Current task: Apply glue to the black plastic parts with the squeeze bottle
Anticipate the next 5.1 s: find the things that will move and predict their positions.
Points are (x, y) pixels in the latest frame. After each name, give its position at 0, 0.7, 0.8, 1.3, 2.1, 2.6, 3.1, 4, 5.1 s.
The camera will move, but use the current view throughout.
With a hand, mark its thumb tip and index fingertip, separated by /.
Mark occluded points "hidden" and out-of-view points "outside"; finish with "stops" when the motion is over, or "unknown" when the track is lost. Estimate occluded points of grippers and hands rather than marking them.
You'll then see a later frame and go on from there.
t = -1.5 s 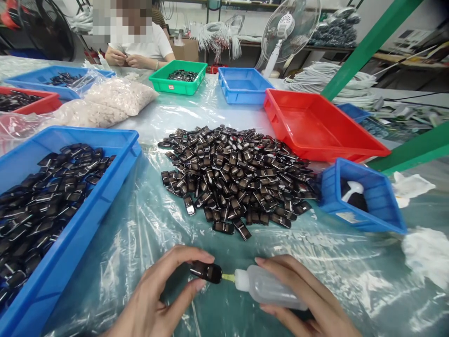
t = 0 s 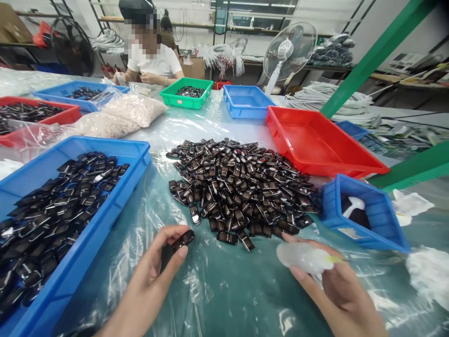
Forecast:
translucent glue squeeze bottle: (304, 256) (295, 251) (295, 251) (295, 251) (295, 251) (295, 251) (295, 251) (295, 251) hidden
black plastic part: (183, 241) (178, 243) (181, 247) (206, 289) (209, 302) (210, 312) hidden hidden hidden
left hand: (186, 245)/(187, 231) (185, 244)/(192, 225) (188, 246)/(195, 229) (202, 293)/(217, 274) (202, 305)/(215, 287) (204, 311)/(220, 299) unknown
right hand: (291, 266)/(293, 243) (209, 258)/(203, 247) (204, 244)/(199, 245) (231, 292)/(231, 289) (233, 319)/(235, 311) (227, 323)/(231, 303) (230, 333)/(231, 325) (288, 307)/(288, 296) unknown

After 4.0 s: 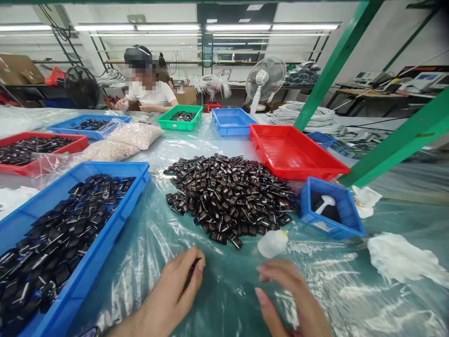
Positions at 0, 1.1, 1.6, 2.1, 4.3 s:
black plastic part: (194, 267) (191, 265) (195, 273) (198, 283) (202, 281)
left hand: (200, 256)/(202, 271) (196, 267)/(201, 261) (202, 277)/(204, 268) (209, 293)/(208, 279) (205, 289)/(213, 269)

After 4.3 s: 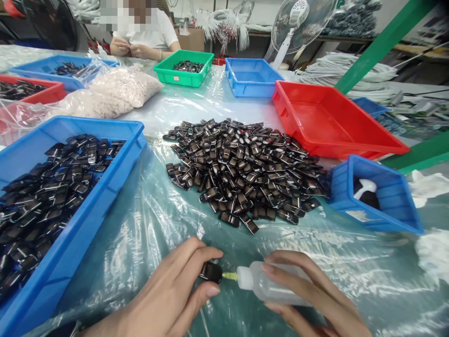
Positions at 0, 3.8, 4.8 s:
left hand: (214, 283)/(224, 258) (212, 279)/(216, 261) (213, 283)/(218, 276)

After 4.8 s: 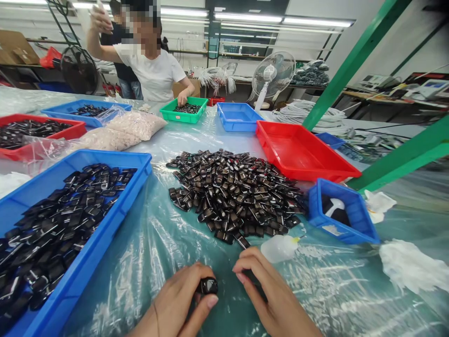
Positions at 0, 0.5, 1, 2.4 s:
black plastic part: (207, 286) (209, 287) (214, 297) hidden
left hand: (211, 293)/(215, 288) (215, 295)/(217, 291) (223, 303)/(224, 298) (131, 224)/(115, 197)
right hand: (243, 271)/(235, 276) (233, 282)/(232, 286) (227, 295)/(227, 299) (290, 256)/(320, 232)

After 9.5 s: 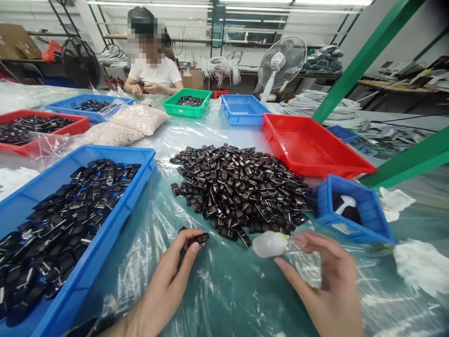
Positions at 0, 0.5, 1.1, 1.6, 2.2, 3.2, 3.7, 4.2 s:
translucent glue squeeze bottle: (270, 244) (270, 244) (270, 244) (270, 244) (270, 244) (268, 281) (264, 285) (260, 289)
black plastic part: (198, 240) (194, 242) (220, 277) (224, 289) hidden (173, 240) stops
black plastic part: (183, 231) (183, 231) (183, 231) (183, 231) (190, 235) (205, 262) (204, 262) (210, 272)
left hand: (197, 240)/(204, 234) (197, 241)/(204, 236) (212, 280)/(227, 269) (216, 293)/(233, 280) (187, 243)/(196, 227) (206, 267)/(217, 266) (204, 268)/(214, 256) (209, 280)/(222, 265)
right hand: (279, 257)/(292, 239) (211, 270)/(199, 274) (236, 273)/(233, 281) (233, 281)/(229, 277) (290, 265)/(309, 237) (267, 292)/(259, 258) unknown

